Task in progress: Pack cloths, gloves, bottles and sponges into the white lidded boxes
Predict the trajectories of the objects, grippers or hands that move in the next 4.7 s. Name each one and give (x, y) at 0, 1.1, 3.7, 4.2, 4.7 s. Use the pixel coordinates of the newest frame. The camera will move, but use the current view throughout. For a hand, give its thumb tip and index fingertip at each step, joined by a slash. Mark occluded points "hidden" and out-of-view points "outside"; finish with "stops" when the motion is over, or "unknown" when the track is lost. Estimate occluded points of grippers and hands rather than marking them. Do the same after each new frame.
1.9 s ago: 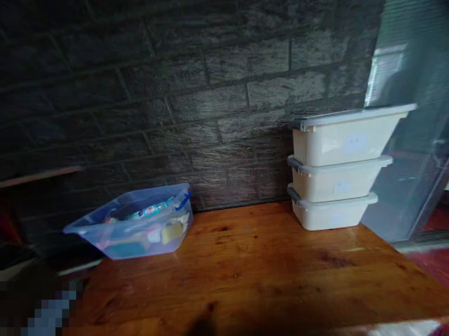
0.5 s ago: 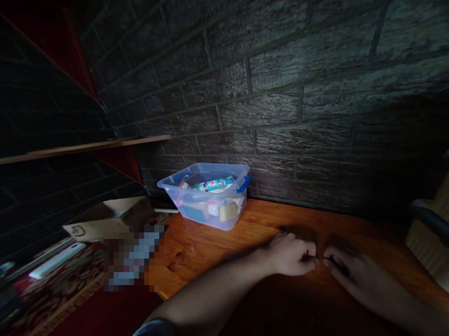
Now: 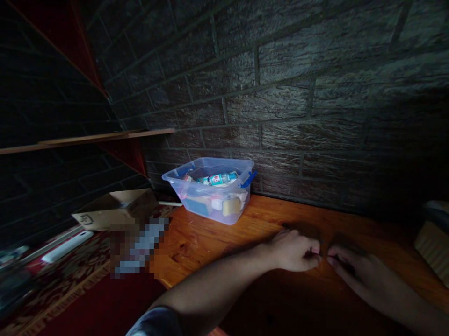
translucent blue plastic bin: (212, 190) (207, 191) (246, 191) stops
left hand: (319, 261)/(317, 259) (240, 188)/(234, 194) outside unknown
right hand: (331, 262)/(329, 265) (343, 249)/(337, 254) unknown

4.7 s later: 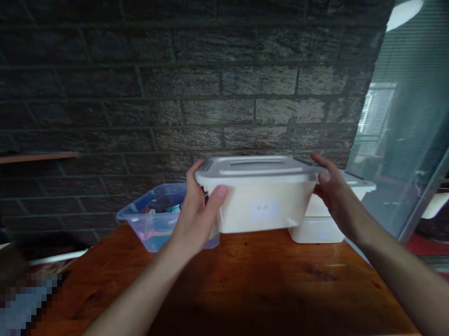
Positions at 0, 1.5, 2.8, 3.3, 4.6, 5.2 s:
white plastic box with grey latches: (261, 203) (252, 246) (251, 240) (251, 240) (253, 258) (256, 296)
light grey box lid with handle: (260, 168) (251, 218) (252, 216) (253, 217) (254, 228) (256, 255)
left hand: (222, 187)/(206, 162) (229, 235)/(214, 215) (227, 229)/(216, 213) (227, 230)/(217, 213) (221, 247)/(217, 225) (220, 253)/(222, 246)
right hand: (322, 172)/(312, 155) (276, 232)/(284, 211) (276, 232)/(285, 210) (277, 231)/(286, 209) (289, 249)/(291, 220) (292, 243)/(288, 237)

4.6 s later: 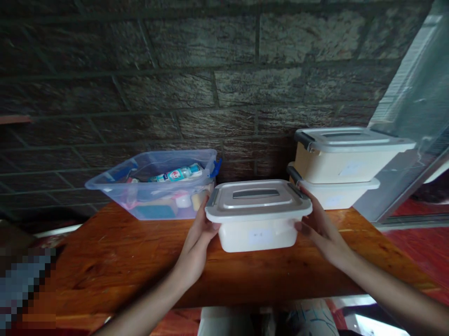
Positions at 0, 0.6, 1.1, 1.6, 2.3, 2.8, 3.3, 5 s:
white plastic box with grey latches: (257, 231) (264, 276) (262, 271) (261, 267) (267, 243) stops
light grey box lid with handle: (257, 198) (260, 226) (260, 226) (258, 224) (259, 222) (362, 185) outside (359, 245)
left hand: (218, 220)/(213, 196) (218, 228)/(220, 218) (217, 219)/(219, 216) (202, 221)/(205, 215) (214, 217)/(206, 221) (248, 217)/(244, 217) (424, 311)/(436, 275) (235, 293)/(253, 281)
right hand: (299, 220)/(301, 188) (304, 213)/(296, 207) (302, 211)/(294, 214) (312, 214)/(305, 227) (298, 207)/(317, 223) unknown

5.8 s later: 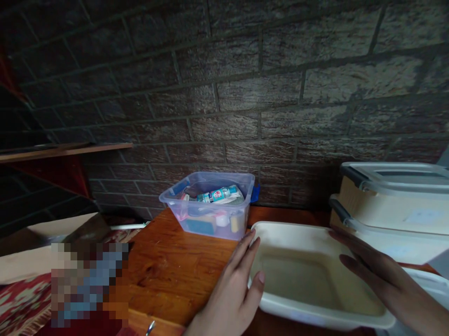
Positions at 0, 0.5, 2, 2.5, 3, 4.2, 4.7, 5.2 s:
white plastic box with grey latches: (314, 275) (288, 268) stops
pale green cleaning cloth: hidden hidden hidden hidden hidden (213, 175) (279, 178) (289, 198)
left hand: (259, 274)/(261, 239) (228, 180)/(229, 185) unknown

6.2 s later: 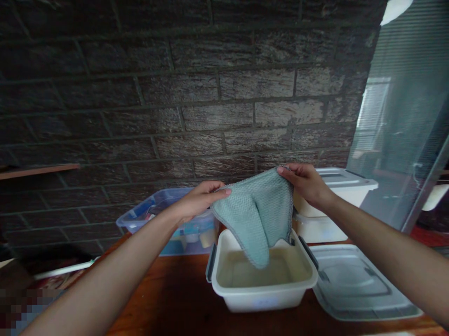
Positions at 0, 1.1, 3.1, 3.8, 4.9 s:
pale green cleaning cloth: (257, 213) (252, 198) (254, 183) (252, 199) (252, 234)
left hand: (233, 193)/(231, 198) (212, 166)/(215, 175) (214, 159)/(215, 165) (240, 221)/(240, 209) (236, 189)/(234, 205)
right hand: (279, 170)/(278, 180) (290, 165)/(289, 173) (268, 140)/(271, 145) (253, 155)/(257, 157) (241, 211)/(253, 213)

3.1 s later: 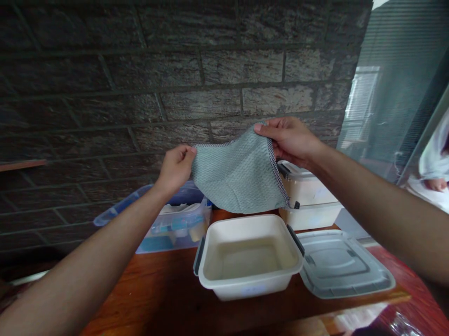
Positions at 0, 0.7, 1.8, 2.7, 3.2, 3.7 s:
pale green cleaning cloth: (240, 175) (236, 191) (236, 227) (232, 229) (246, 219) (238, 194)
left hand: (197, 150)/(199, 157) (224, 215)/(225, 202) (218, 181)/(218, 198) (236, 193)/(235, 203) (216, 200)/(218, 212) (191, 169)/(198, 179)
right hand: (252, 127)/(255, 133) (235, 143)/(240, 145) (223, 204)/(238, 205) (240, 175)/(244, 187) (271, 153)/(277, 167) (277, 148)/(283, 160)

